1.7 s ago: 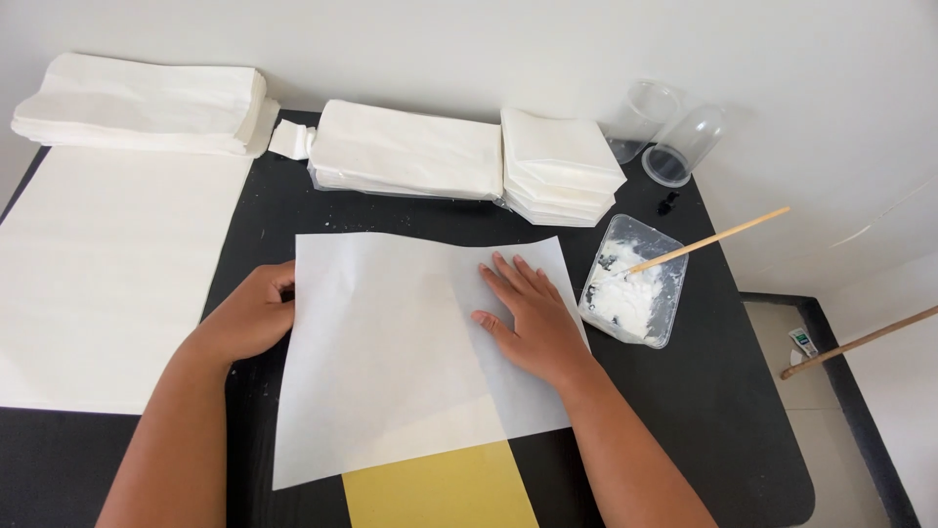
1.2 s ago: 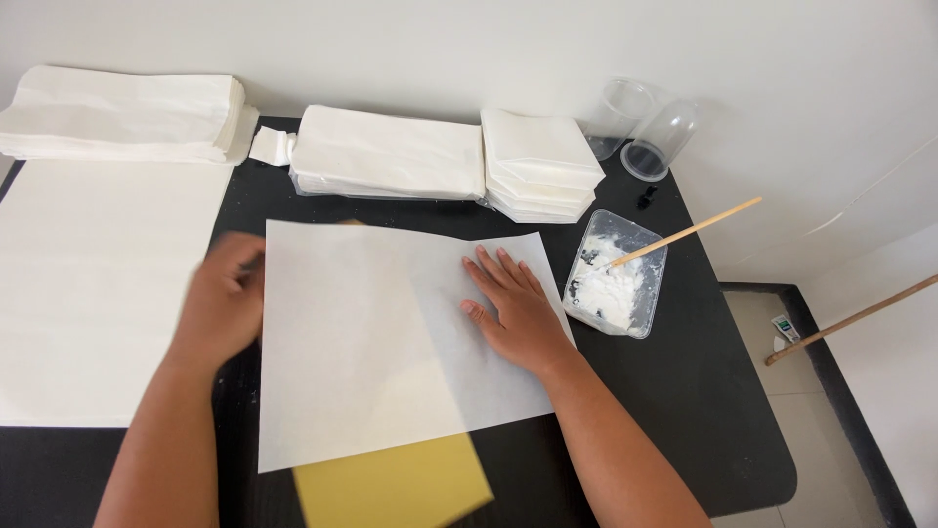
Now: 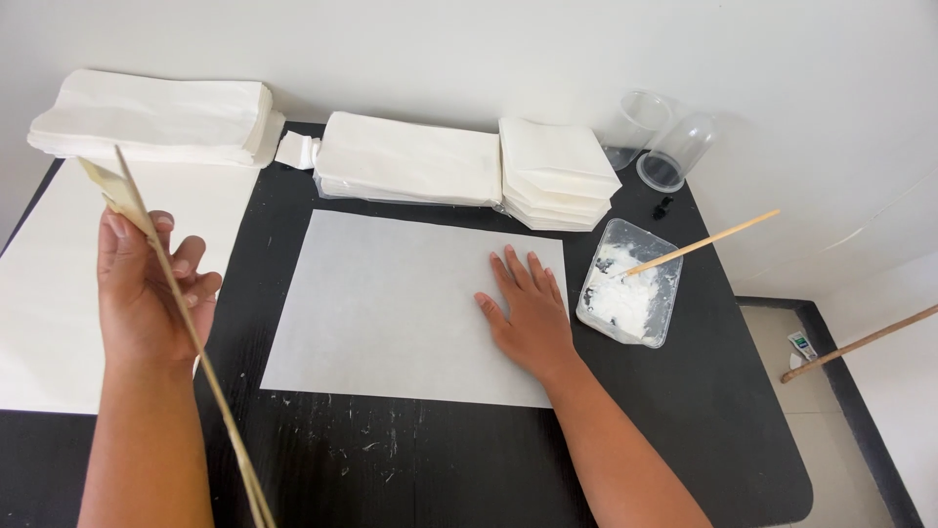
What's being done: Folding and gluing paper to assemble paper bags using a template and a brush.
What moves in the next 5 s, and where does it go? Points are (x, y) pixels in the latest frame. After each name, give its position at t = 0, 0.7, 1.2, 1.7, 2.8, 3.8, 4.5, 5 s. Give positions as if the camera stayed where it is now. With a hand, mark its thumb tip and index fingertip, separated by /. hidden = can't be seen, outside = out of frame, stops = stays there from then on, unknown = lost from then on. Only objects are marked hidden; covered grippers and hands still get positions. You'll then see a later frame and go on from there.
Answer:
yellow cardboard template: (208, 367) (411, 390) (422, 394) (421, 390) (429, 395) stops
left hand: (123, 215)/(140, 214) (346, 239)/(351, 236) (390, 258)/(388, 266) (397, 256)/(399, 257) (397, 261)/(396, 269) (398, 264)/(399, 265) (445, 324)/(439, 277) (445, 323)/(440, 276)
right hand: (482, 296)/(494, 255) (483, 284)/(495, 250) (490, 280)/(495, 249) (492, 277)/(497, 247) (488, 278)/(495, 248) (489, 279)/(493, 249) (489, 277)/(495, 248) (488, 280)/(513, 250)

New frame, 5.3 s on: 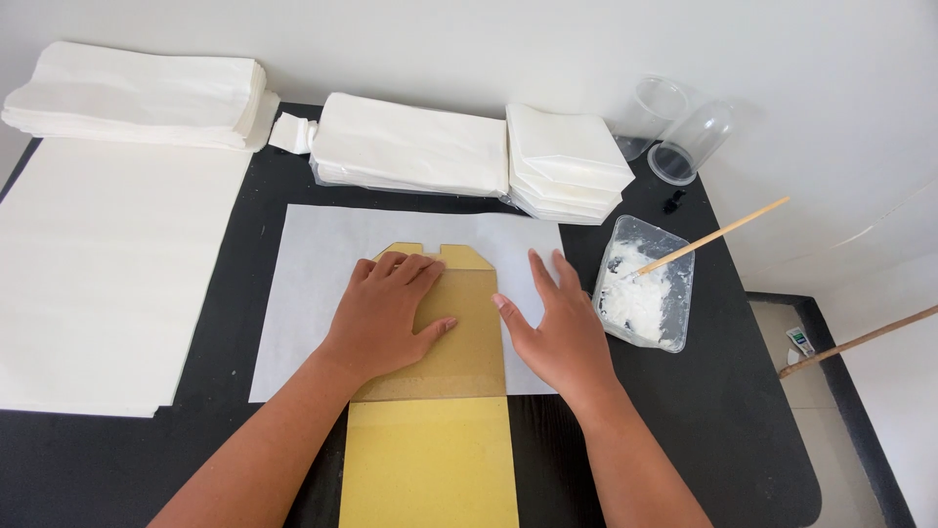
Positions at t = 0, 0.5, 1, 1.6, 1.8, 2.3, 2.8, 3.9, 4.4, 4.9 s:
white paper sheet: (418, 299) (412, 298) (389, 306) (388, 306) (387, 315) (394, 307) (390, 298) (433, 322) stops
left hand: (451, 321)/(442, 272) (449, 320)/(441, 271) (445, 320)/(440, 274) (430, 286)/(441, 256) (437, 311)/(436, 275) (435, 308)/(440, 266) (506, 327)/(499, 275) (481, 401)/(478, 338) (544, 359)/(546, 311) (545, 336)/(540, 284)
right hand: (498, 299)/(534, 255) (540, 299)/(547, 250) (480, 313)/(460, 256) (445, 315)/(443, 288) (463, 342)/(461, 320) (480, 457)/(498, 393) (473, 458)/(496, 391) (501, 483)/(535, 405) (494, 476)/(520, 407) (496, 475)/(524, 406)

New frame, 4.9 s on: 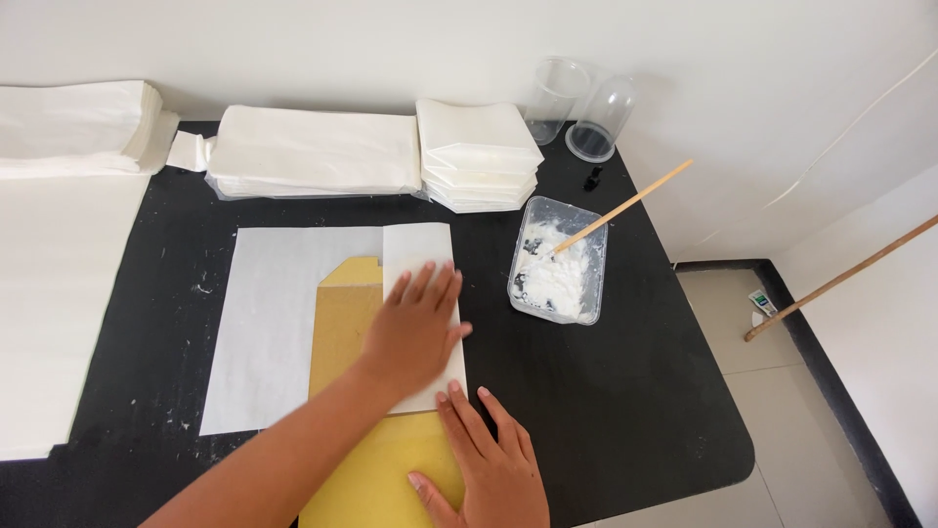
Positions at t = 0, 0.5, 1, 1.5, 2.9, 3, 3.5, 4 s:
left hand: (468, 324)/(459, 272) (474, 290)/(458, 244) (458, 329)/(457, 284) (430, 361)/(438, 317) (288, 354)/(268, 314) (270, 344)/(226, 295) (278, 345)/(261, 298) (273, 341)/(217, 304)
right hand: (414, 468)/(439, 396) (414, 470)/(437, 396) (412, 469)/(436, 397) (415, 469)/(436, 397) (381, 336)/(402, 285) stops

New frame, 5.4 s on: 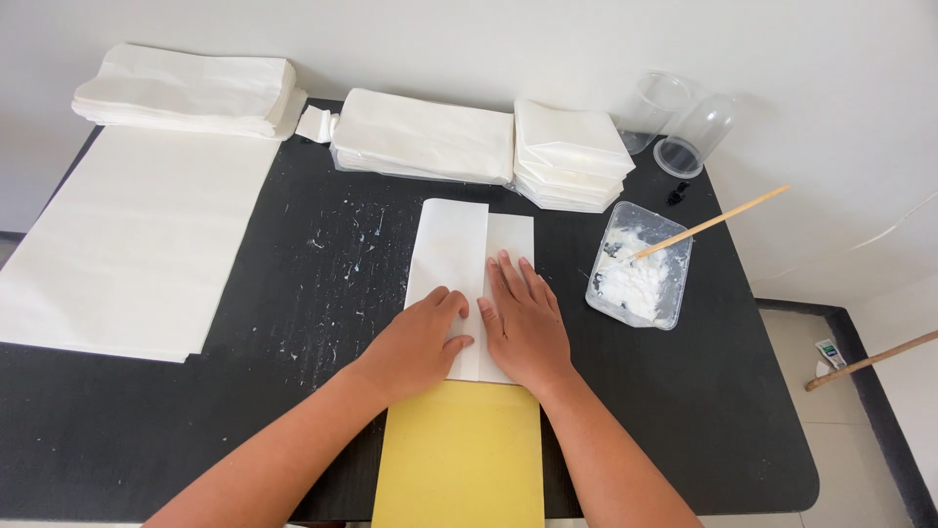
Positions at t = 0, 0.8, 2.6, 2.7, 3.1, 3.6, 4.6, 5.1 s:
white paper sheet: (472, 290) (469, 289) (507, 306) (515, 305) (524, 309) stops
yellow cardboard template: (467, 390) (467, 390) (512, 408) (523, 408) stops
left hand: (464, 339)/(464, 318) (471, 338)/(474, 295) (507, 357)/(506, 303) (519, 361)/(514, 305) (533, 368)/(526, 302) (518, 289)/(505, 241) (487, 349)/(471, 298) (491, 265)/(475, 229)
right hand: (481, 297)/(489, 264) (458, 267)/(474, 242) outside/(539, 523) unknown

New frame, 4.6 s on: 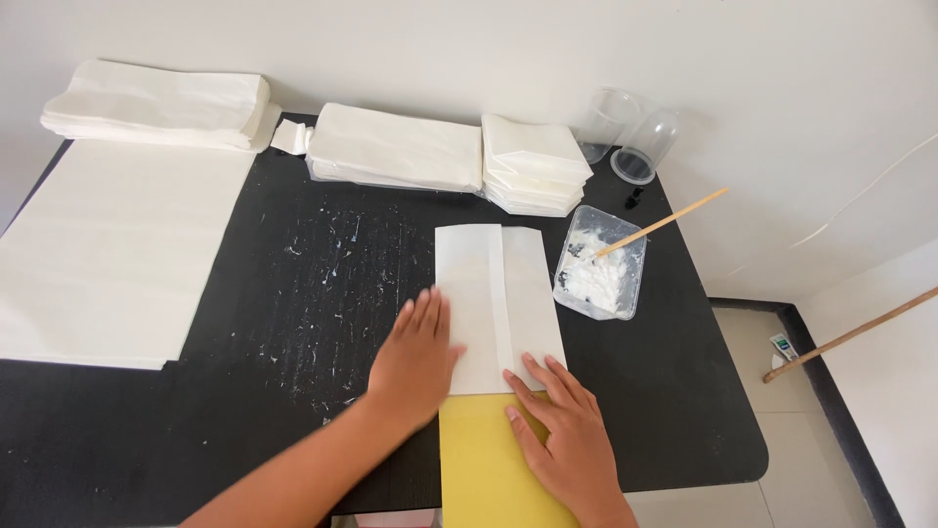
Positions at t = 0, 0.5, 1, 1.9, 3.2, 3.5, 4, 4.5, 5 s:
white paper sheet: (497, 305) (497, 311) (494, 303) (498, 301) (482, 293) (482, 293) (481, 296) (482, 301) (454, 298)
left hand: (461, 345)/(444, 297) (463, 266)/(446, 233) (465, 376)/(447, 323) (480, 389)/(458, 336) (487, 372)/(446, 298) (480, 364)/(444, 285) (443, 353)/(481, 300) (408, 334)/(477, 298) (491, 338)/(507, 295)
right hand: (509, 410)/(504, 374) (512, 411)/(505, 377) (508, 405)/(502, 372) (508, 405)/(503, 372) (495, 398)/(502, 353) stops

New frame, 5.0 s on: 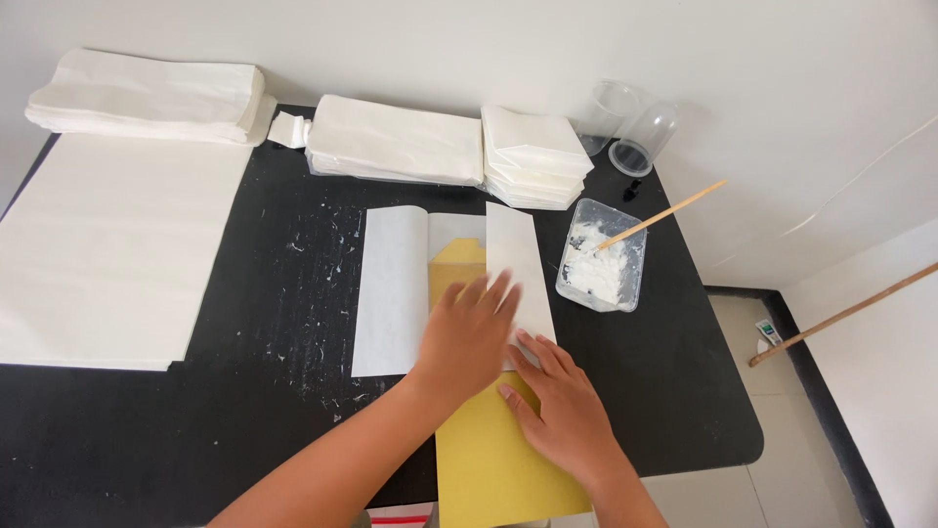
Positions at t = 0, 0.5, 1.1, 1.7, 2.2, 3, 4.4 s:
wooden-handled glue brush: (660, 216) (660, 216) (660, 216) (753, 210) (720, 197) (726, 202) (714, 237)
left hand: (496, 329)/(511, 286) (517, 306)/(511, 268) (519, 305)/(514, 273) (519, 305)/(514, 273) (538, 317)/(515, 272) (537, 317)/(514, 271) (525, 325)/(499, 261)
right hand: (504, 388)/(503, 347) (565, 329)/(547, 323) (663, 226)/(667, 221) (677, 233)/(718, 209) (667, 237)/(692, 209) (661, 240)/(695, 211) (677, 237)/(693, 225)

